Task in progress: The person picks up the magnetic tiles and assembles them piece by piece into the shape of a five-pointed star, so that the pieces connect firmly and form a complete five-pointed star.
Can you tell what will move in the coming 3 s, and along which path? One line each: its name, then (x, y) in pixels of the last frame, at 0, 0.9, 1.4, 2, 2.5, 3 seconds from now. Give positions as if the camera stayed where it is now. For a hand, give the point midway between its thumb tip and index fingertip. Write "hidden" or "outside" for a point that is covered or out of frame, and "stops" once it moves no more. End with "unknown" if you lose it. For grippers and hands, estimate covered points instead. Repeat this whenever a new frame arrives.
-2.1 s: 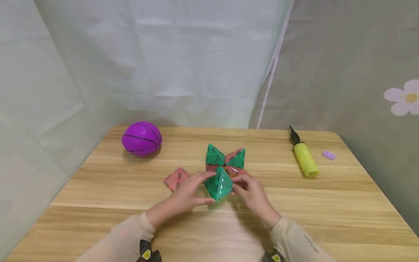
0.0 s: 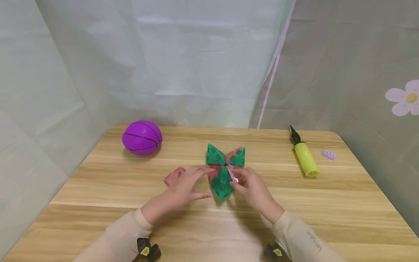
pink magnetic tile piece: (175, 177) (179, 180) (178, 180) (178, 179) (180, 169) (190, 162)
left hand: (206, 183) (171, 181) (171, 182) (171, 180) (173, 171) (171, 157)
right hand: (224, 178) (186, 169) (182, 176) (180, 177) (183, 162) (190, 151)

